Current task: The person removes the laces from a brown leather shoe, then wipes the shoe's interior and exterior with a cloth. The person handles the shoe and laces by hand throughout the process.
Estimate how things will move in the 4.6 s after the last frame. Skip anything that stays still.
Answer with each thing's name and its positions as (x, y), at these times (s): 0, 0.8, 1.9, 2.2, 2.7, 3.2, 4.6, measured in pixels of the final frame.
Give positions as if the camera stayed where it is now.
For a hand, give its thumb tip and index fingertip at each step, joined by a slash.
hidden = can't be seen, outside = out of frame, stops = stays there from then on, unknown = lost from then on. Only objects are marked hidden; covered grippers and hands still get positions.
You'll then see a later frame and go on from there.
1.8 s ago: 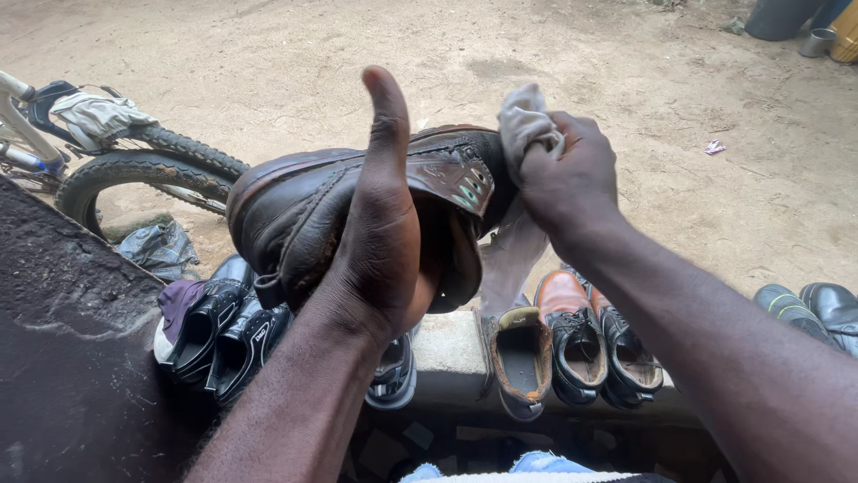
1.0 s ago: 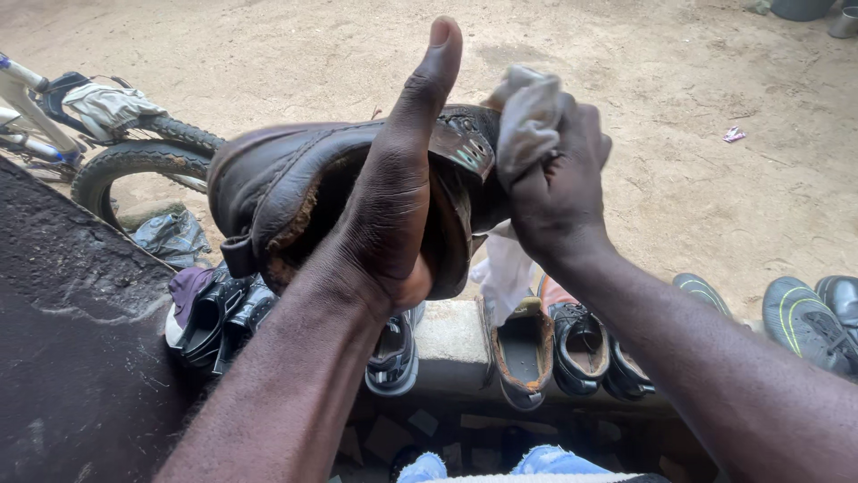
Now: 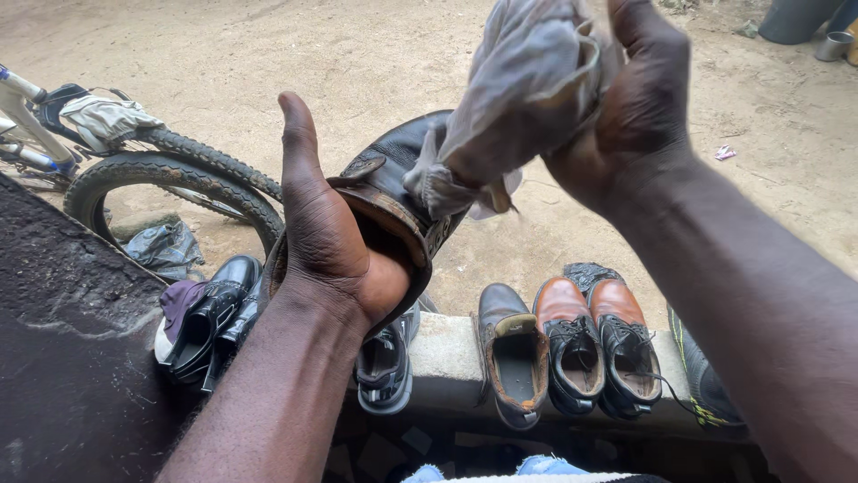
dark brown leather shoe: (382, 208) (390, 201) (392, 260) (397, 250) (402, 209) (404, 208) (387, 221)
stained whitish cloth: (516, 101) (447, 155) (418, 175) (433, 180) (444, 150) (455, 153) (449, 208)
left hand: (283, 108)/(402, 142) (230, 102)/(366, 133) (305, 91)/(409, 134) (308, 118)/(410, 162) (295, 82)/(452, 128) (303, 57)/(475, 111) (259, 132)/(433, 162)
right hand: (579, 13)/(526, 23) (475, 188)/(456, 152) (408, 228)/(389, 171) (413, 227)/(402, 189) (412, 176)/(426, 147) (405, 134)/(414, 138) (433, 259)/(423, 225)

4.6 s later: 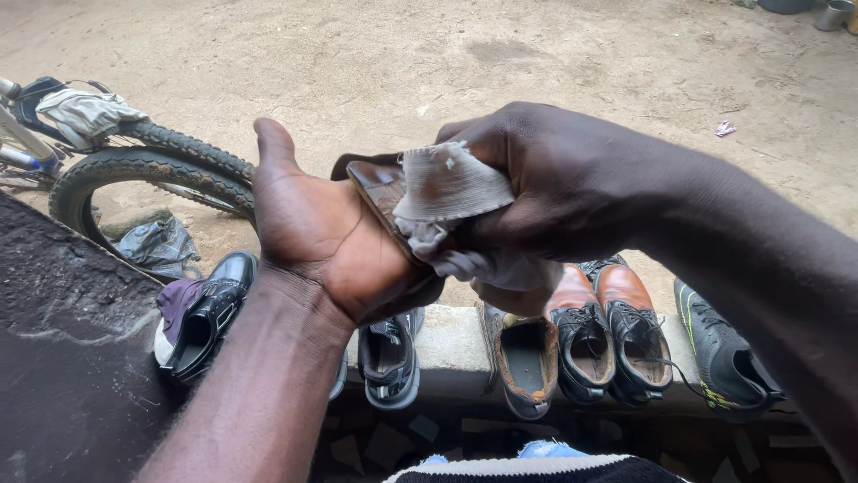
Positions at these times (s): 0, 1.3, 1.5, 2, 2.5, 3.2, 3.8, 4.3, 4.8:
dark brown leather shoe: (389, 215) (386, 163) (394, 164) (433, 155) (399, 156) (404, 161) (421, 166) (440, 164) (395, 140)
stained whitish cloth: (456, 201) (493, 134) (490, 130) (558, 119) (550, 124) (539, 114) (514, 138) (538, 127) (462, 138)
left hand: (247, 124)/(435, 150) (442, 95)/(445, 145) (439, 86)/(471, 109) (412, 99)/(454, 102) (439, 95)/(464, 74) (366, 83)/(444, 78) (343, 89)/(447, 89) (569, 242)/(514, 179) (322, 16)/(388, 9)
right hand: (441, 257)/(429, 219) (452, 98)/(476, 59) (456, 108)/(468, 73) (567, 76)/(557, 57) (552, 77)/(529, 82) (557, 54)/(553, 61) (502, 89)/(497, 95) (524, 91)/(524, 107) (453, 141)/(443, 144)

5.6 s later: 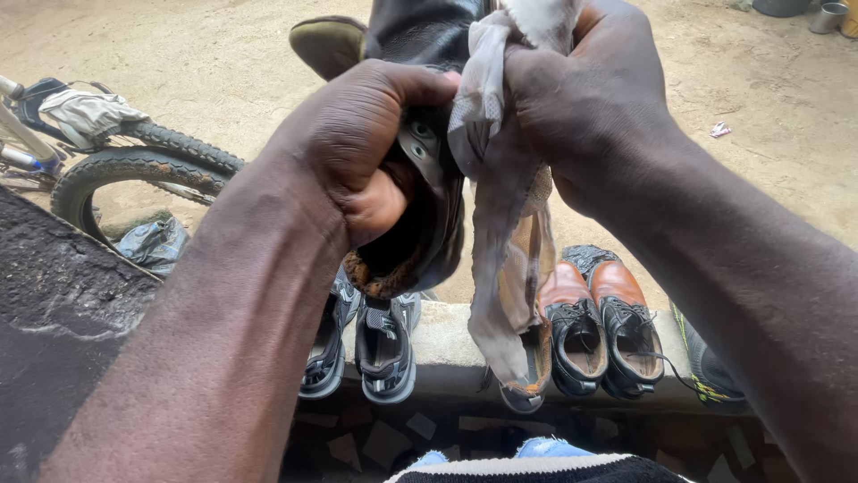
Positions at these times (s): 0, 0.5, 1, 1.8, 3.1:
dark brown leather shoe: (418, 134) (447, 141) (420, 126) (397, 179) (403, 163)
stained whitish cloth: (499, 141) (537, 103) (495, 132) (418, 119) (428, 130)
left hand: (452, 76)/(463, 90) (479, 72)/(471, 88) (389, 4)/(404, 4) outside (322, 6)/(461, 2)
right hand: (474, 62)/(472, 62) (535, 11)/(550, 35) (470, 85)/(464, 74) (404, 108)/(387, 67) (410, 108)/(418, 82)

